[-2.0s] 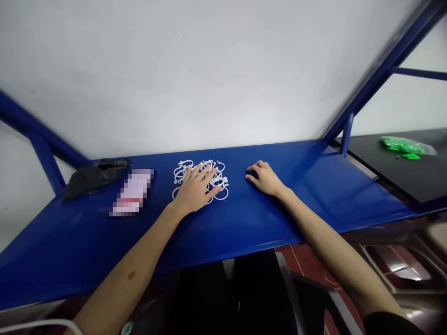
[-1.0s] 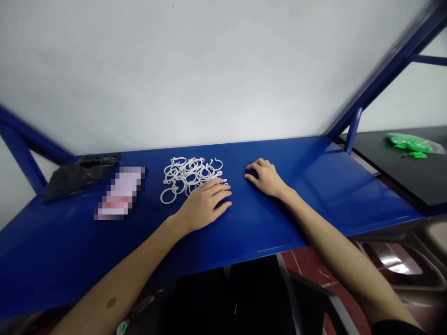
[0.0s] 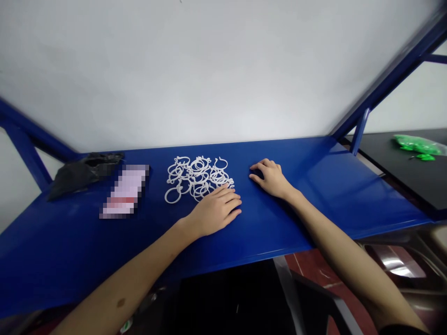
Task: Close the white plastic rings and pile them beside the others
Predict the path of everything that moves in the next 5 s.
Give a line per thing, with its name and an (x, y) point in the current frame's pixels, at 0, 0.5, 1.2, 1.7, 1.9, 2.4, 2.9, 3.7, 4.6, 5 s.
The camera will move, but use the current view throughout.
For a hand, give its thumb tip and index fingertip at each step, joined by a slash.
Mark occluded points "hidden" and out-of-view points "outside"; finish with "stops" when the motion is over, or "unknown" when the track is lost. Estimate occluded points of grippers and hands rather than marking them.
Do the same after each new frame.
white plastic ring: (222, 193) (222, 193) (222, 193) (224, 195) (225, 194) (226, 191) (226, 194) (267, 169) stops
white plastic ring: hidden hidden hidden (237, 197) (237, 197) (237, 197) (237, 197) (237, 197) (231, 199) (256, 170)
left hand: (241, 210)/(243, 204) (220, 188)/(229, 185) (219, 181)/(222, 180) (226, 189)/(233, 188) (229, 191)/(237, 189) (228, 184)/(233, 185) (230, 191)/(237, 191) (230, 194)/(232, 187) (227, 192)/(228, 200) (223, 190)/(227, 184)
right hand: (251, 174)/(250, 169) (251, 174)/(250, 169) (247, 175)/(245, 173) (233, 186)/(232, 185) (236, 182)/(236, 175) (236, 190)/(235, 190) (237, 198)/(231, 197) (246, 183)/(254, 185) (236, 201)/(235, 204) (257, 166)/(256, 168)

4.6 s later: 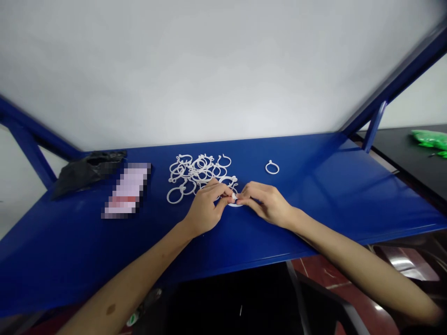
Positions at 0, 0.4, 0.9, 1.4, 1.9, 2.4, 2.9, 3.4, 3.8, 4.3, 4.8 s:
white plastic ring: (235, 200) (261, 169) (266, 168) (266, 168) (266, 168) (266, 168) (266, 168) (266, 168) hidden hidden hidden
white plastic ring: hidden hidden (228, 186) (237, 183) (232, 198) (264, 171) stops
white plastic ring: hidden hidden hidden hidden hidden (221, 195) (233, 192) (233, 198) (268, 164) (258, 168) (258, 168)
white plastic ring: hidden hidden hidden hidden hidden hidden hidden (228, 189) (228, 191) (235, 201) (236, 192)
left hand: (231, 193)/(232, 201) (227, 189)/(230, 184) (232, 190)/(231, 191) (231, 186)/(231, 178) (229, 192)/(235, 192) (226, 190)/(229, 181) (228, 186)/(230, 178) (232, 192)/(231, 195) (227, 189)/(237, 182) (232, 192)/(234, 191) (233, 187)/(231, 184)
right hand: (241, 203)/(239, 205) (262, 164)/(261, 167) (247, 180)/(247, 177) (245, 187)/(245, 177) (240, 203)/(234, 202) (264, 162)/(259, 162) (237, 195)/(237, 187) (241, 202)/(234, 202) (268, 158)/(262, 156) (268, 156)/(266, 155) (240, 188)/(240, 190)

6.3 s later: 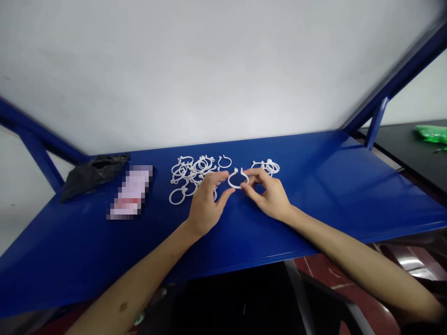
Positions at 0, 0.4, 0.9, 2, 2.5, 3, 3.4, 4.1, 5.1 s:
white plastic ring: (238, 180) (232, 192) (251, 173) hidden (262, 176) stops
white plastic ring: hidden hidden hidden (235, 183) (231, 191) (249, 176) (272, 157) (261, 156) (261, 156)
white plastic ring: hidden hidden hidden (217, 177) (217, 177) (217, 177) (224, 185) (228, 186) (235, 187)
left hand: (232, 188)/(235, 184) (227, 186)/(231, 185) (226, 183)/(226, 178) (231, 189)/(235, 195) (227, 181)/(229, 184) (229, 185)/(229, 176) (223, 189)/(225, 192) (229, 192)/(229, 195) (230, 183)/(230, 184)
right hand: (241, 186)/(240, 181) (239, 196)/(231, 190) (254, 168)/(246, 167) (241, 190)/(240, 172) (238, 194)/(237, 191) (251, 171)/(249, 174) (276, 153)/(275, 153) (270, 152)/(268, 154) (236, 188)/(238, 179)

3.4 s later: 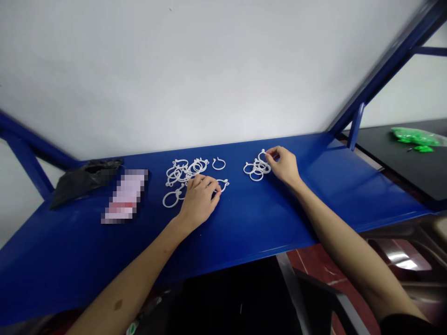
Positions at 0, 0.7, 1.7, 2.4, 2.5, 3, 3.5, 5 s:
white plastic ring: (264, 158) (253, 157) stops
white plastic ring: (219, 186) (223, 187) (229, 187) (242, 170) (251, 163) (251, 164) hidden hidden
white plastic ring: (219, 164) (219, 164) (219, 164) (219, 164) (219, 164) (219, 171) (223, 168) (265, 161)
left hand: (219, 190)/(220, 193) (224, 193)/(224, 195) (225, 184)/(225, 185) (226, 185)/(223, 175) (223, 182)/(220, 169) (221, 174)/(223, 176) (222, 176)/(222, 178) (202, 174)/(203, 172)
right hand: (268, 155)/(267, 154) (262, 154)/(260, 155) (230, 188)/(232, 179) (243, 165)/(244, 170) (251, 157)/(250, 159) (253, 155)/(252, 157) (231, 170)/(232, 166) (266, 156)/(264, 157)

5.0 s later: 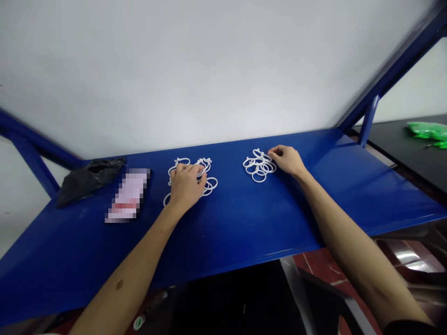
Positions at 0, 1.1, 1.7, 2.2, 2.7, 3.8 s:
white plastic ring: hidden (229, 172) (234, 182) (227, 183) (227, 186) (260, 159)
left hand: (204, 173)/(205, 171) (222, 179)/(227, 173) (230, 183)/(231, 182) (223, 177)/(224, 179) (224, 181)/(223, 185) (207, 175)/(206, 178)
right hand: (270, 154)/(268, 155) (232, 176)/(233, 168) (234, 177)/(229, 175) (230, 180)/(232, 183) (234, 185)/(231, 189) (259, 151)/(256, 154)

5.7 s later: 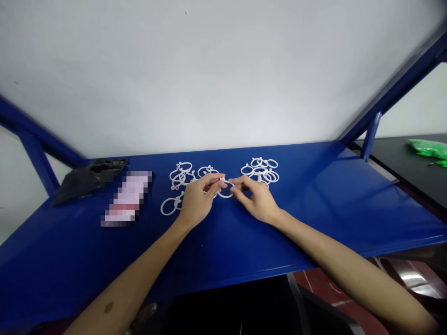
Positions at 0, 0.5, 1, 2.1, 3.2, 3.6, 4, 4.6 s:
white plastic ring: (226, 188) (227, 191) (257, 165) hidden hidden hidden hidden hidden
white plastic ring: hidden hidden (214, 177) (216, 175) (228, 189) (231, 189) (275, 164) (274, 166)
left hand: (222, 181)/(224, 175) (225, 185)/(230, 182) (210, 183)/(212, 181) (212, 180)/(213, 181) (223, 183)/(223, 184) (225, 185)/(226, 185) (209, 183)/(209, 182) (212, 179)/(211, 183)
right hand: (233, 188)/(231, 183) (234, 190)/(227, 191) (262, 163)/(259, 162) (257, 168)/(254, 167) (233, 190)/(229, 188) (234, 189)/(231, 193) (277, 160)/(276, 158) (276, 162)/(274, 165)

